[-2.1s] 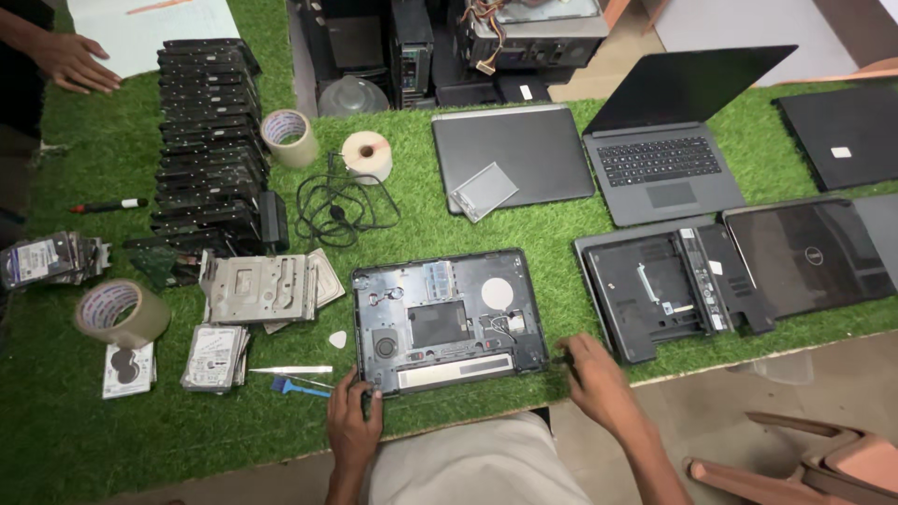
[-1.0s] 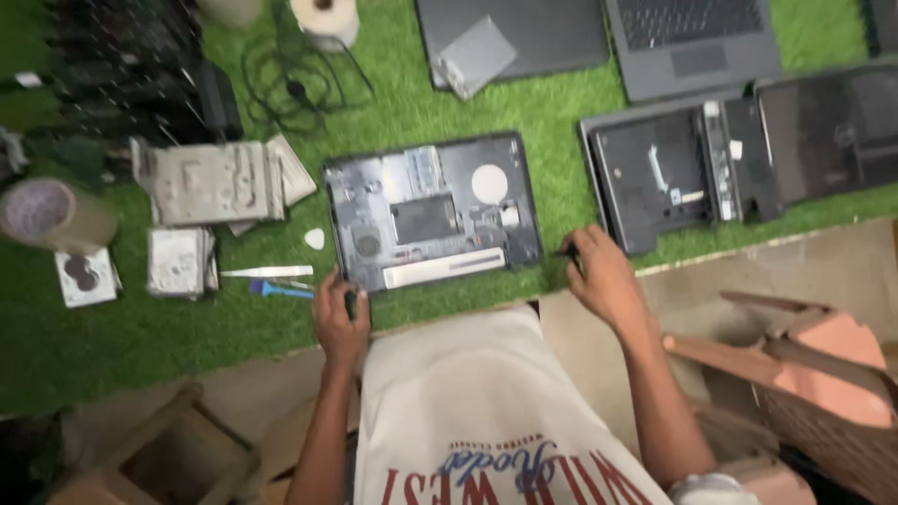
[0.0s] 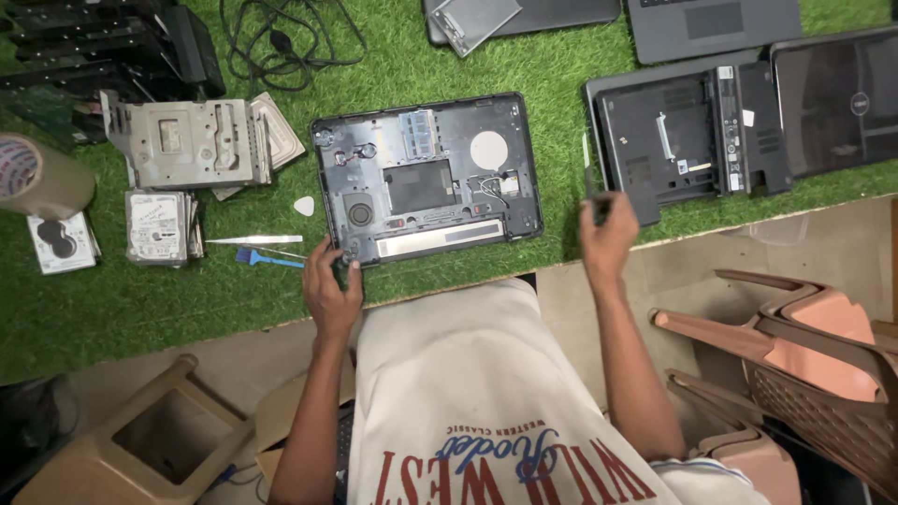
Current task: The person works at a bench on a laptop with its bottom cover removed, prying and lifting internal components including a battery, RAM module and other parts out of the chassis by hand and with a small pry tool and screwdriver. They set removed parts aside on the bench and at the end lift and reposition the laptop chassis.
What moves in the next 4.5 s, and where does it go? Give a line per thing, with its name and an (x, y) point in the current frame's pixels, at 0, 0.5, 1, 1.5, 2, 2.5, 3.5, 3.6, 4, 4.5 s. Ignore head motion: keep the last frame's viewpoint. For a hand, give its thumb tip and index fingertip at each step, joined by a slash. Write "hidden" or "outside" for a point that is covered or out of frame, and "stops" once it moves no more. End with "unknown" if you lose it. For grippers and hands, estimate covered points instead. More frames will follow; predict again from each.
black-handled screwdriver: (591, 187) (566, 186) (569, 178) (564, 172) (564, 174) (564, 171) (565, 156) (564, 154) (574, 137) (578, 87)
blue plastic pry tool: (276, 261) (276, 261) (276, 261) (276, 261) (276, 261) (274, 251) (274, 238) (272, 236) (277, 241) (272, 217)
left hand: (354, 264)/(339, 252) (354, 258)/(337, 243) (353, 256)/(337, 241) (355, 253)/(337, 237) (357, 249)/(333, 234) (318, 248)/(306, 258) (299, 237)/(291, 251) (298, 237)/(293, 251) (289, 232)/(285, 247) (282, 205)/(281, 226)
right hand: (588, 204)/(602, 200) (567, 208)/(581, 202) (569, 202)/(583, 197) (564, 199)/(579, 192) (564, 199)/(580, 193) (565, 198)/(580, 192) (569, 188)/(583, 184) (568, 186)/(583, 182) (569, 177)/(586, 172) (570, 152)/(590, 146)

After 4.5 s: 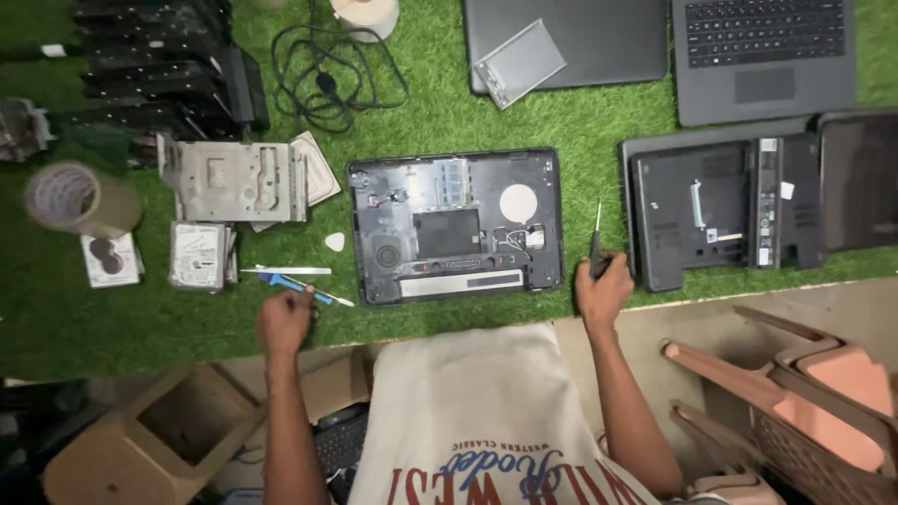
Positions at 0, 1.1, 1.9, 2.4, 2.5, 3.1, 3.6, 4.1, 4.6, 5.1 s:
black-handled screwdriver: (595, 244) (571, 267) stops
left hand: (310, 288)/(307, 304) (448, 262)/(443, 234) (432, 229)/(438, 217) (433, 226)/(437, 217) (433, 226)/(437, 217) (438, 230)/(433, 222) (440, 214)/(428, 201) (441, 191)/(438, 199) (441, 193)/(437, 198) (435, 204)/(432, 203)
right hand: (586, 260)/(606, 256) (512, 249)/(520, 241) (446, 172)/(450, 153) (440, 175)/(435, 149) (440, 174)/(433, 150) (439, 169)/(429, 153) (441, 159)/(434, 146) (475, 167)/(478, 158) (475, 171)/(481, 162) (467, 173)/(470, 165)

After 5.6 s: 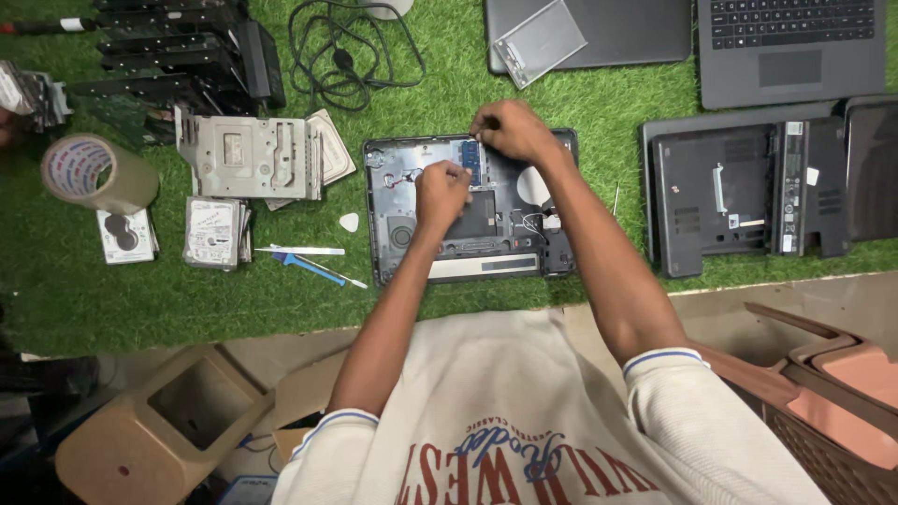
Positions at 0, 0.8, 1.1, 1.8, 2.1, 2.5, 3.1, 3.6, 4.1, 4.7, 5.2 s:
left hand: (469, 171)/(465, 179) (466, 165)/(463, 172) (468, 164)/(463, 171) (465, 150)/(460, 159) (463, 152)/(456, 159) (464, 211)/(465, 195) (463, 212)/(464, 187) (469, 200)/(461, 189) (465, 197)/(461, 177) (464, 138)/(457, 143) (466, 132)/(458, 142)
right hand: (483, 135)/(476, 128) (481, 137)/(485, 129) (480, 137)/(485, 130) (480, 134)/(481, 126) (480, 136)/(481, 129) (481, 138)/(482, 128) (479, 137)/(480, 128) (466, 128)/(464, 122) (466, 124)/(463, 112) (467, 120)/(464, 106) (470, 109)/(468, 97)

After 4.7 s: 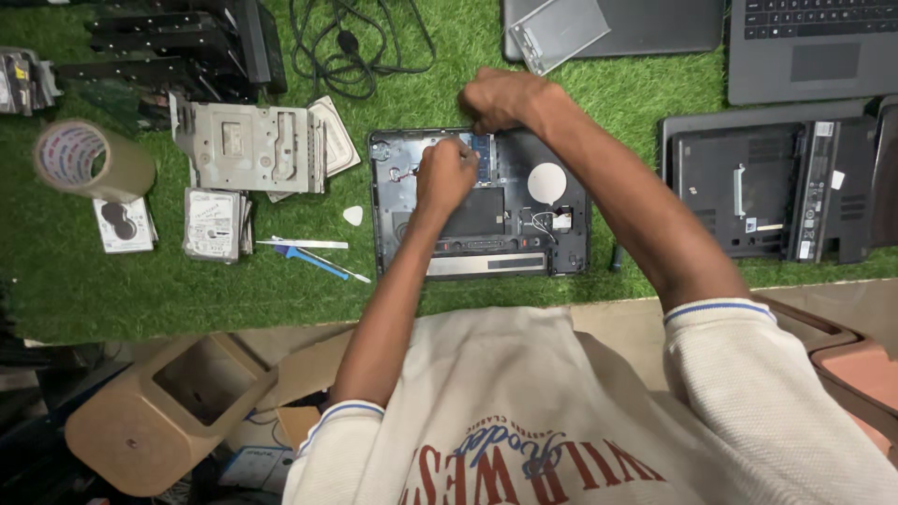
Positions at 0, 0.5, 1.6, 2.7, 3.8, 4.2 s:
black-handled screwdriver: (619, 252) (619, 252) (619, 252) (527, 253) (477, 267) (479, 265)
left hand: (475, 152)/(468, 155) (477, 143)/(469, 153) (466, 140)/(460, 148) (474, 169)/(467, 179) (472, 177)/(462, 188) (473, 177)/(464, 188)
right hand: (479, 133)/(477, 116) (483, 122)/(481, 108) (447, 227)/(466, 173) (543, 257)/(550, 252) (483, 287)/(492, 272) (479, 287)/(487, 273)

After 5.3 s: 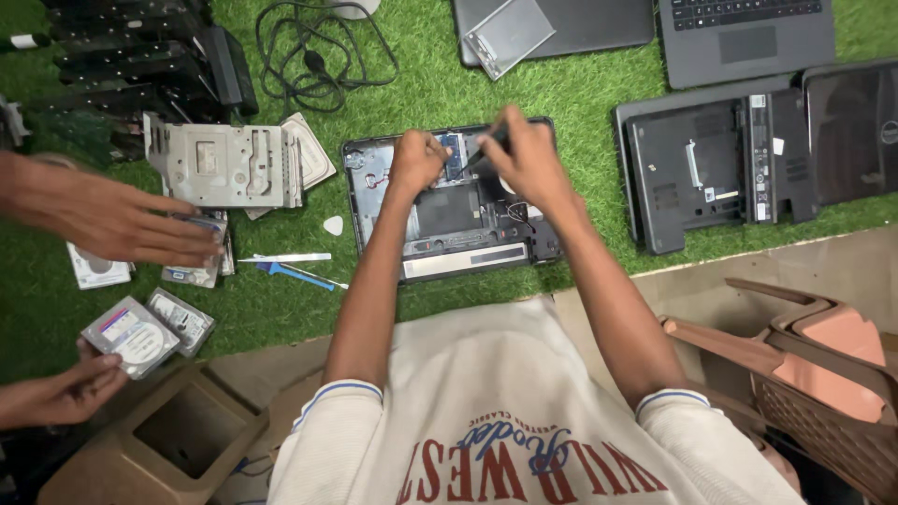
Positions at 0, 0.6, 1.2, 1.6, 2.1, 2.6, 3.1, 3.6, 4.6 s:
black-handled screwdriver: (484, 150) (480, 84) (465, 72) (479, 95) (480, 81) (492, 196) (477, 198) (463, 163) (493, 103)
right hand: (482, 137)/(500, 131) (479, 70)/(496, 59) (457, 73)/(469, 49) (471, 96)/(491, 84) (472, 76)/(492, 62) (502, 203)/(517, 195) (484, 216)/(499, 209) (462, 166)/(476, 158) (502, 88)/(517, 84)

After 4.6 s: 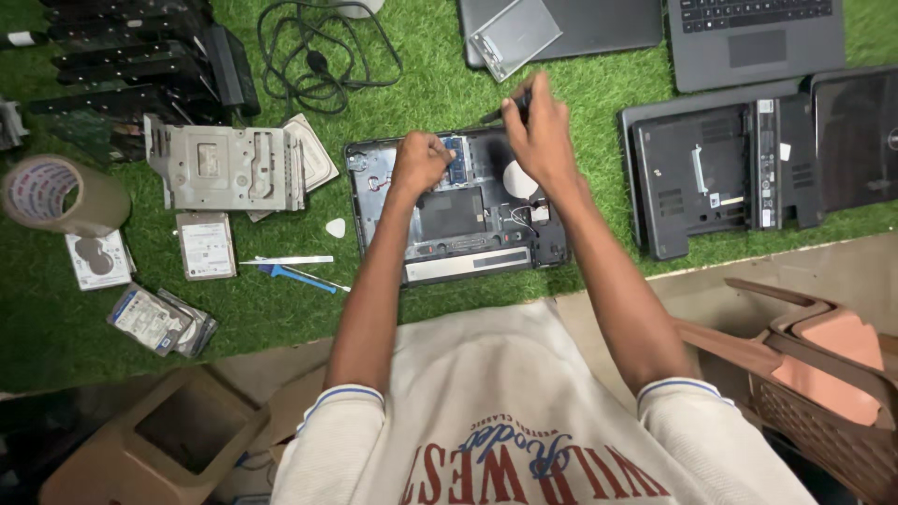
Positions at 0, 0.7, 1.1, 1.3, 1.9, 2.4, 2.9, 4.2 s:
black-handled screwdriver: (500, 114) (467, 78) (473, 102) (483, 114) (476, 102) (539, 94) (562, 101) (559, 252)
blue RAM module: (455, 159) (455, 159) (455, 159) (455, 159) (455, 159) (453, 157) (449, 160) (492, 272)
left hand: (454, 150)/(445, 161) (454, 148)/(446, 157) (454, 145)/(444, 155) (453, 148)/(445, 157) (453, 151)/(443, 160) (454, 149)/(443, 154) (448, 151)/(443, 160) (492, 273)/(490, 275)
right hand: (509, 99)/(524, 95) (465, 57)/(478, 35) (465, 107)/(483, 93) (473, 115)/(491, 105) (468, 100)/(485, 84) (551, 90)/(567, 96) (573, 115)/(572, 107) (554, 265)/(557, 260)

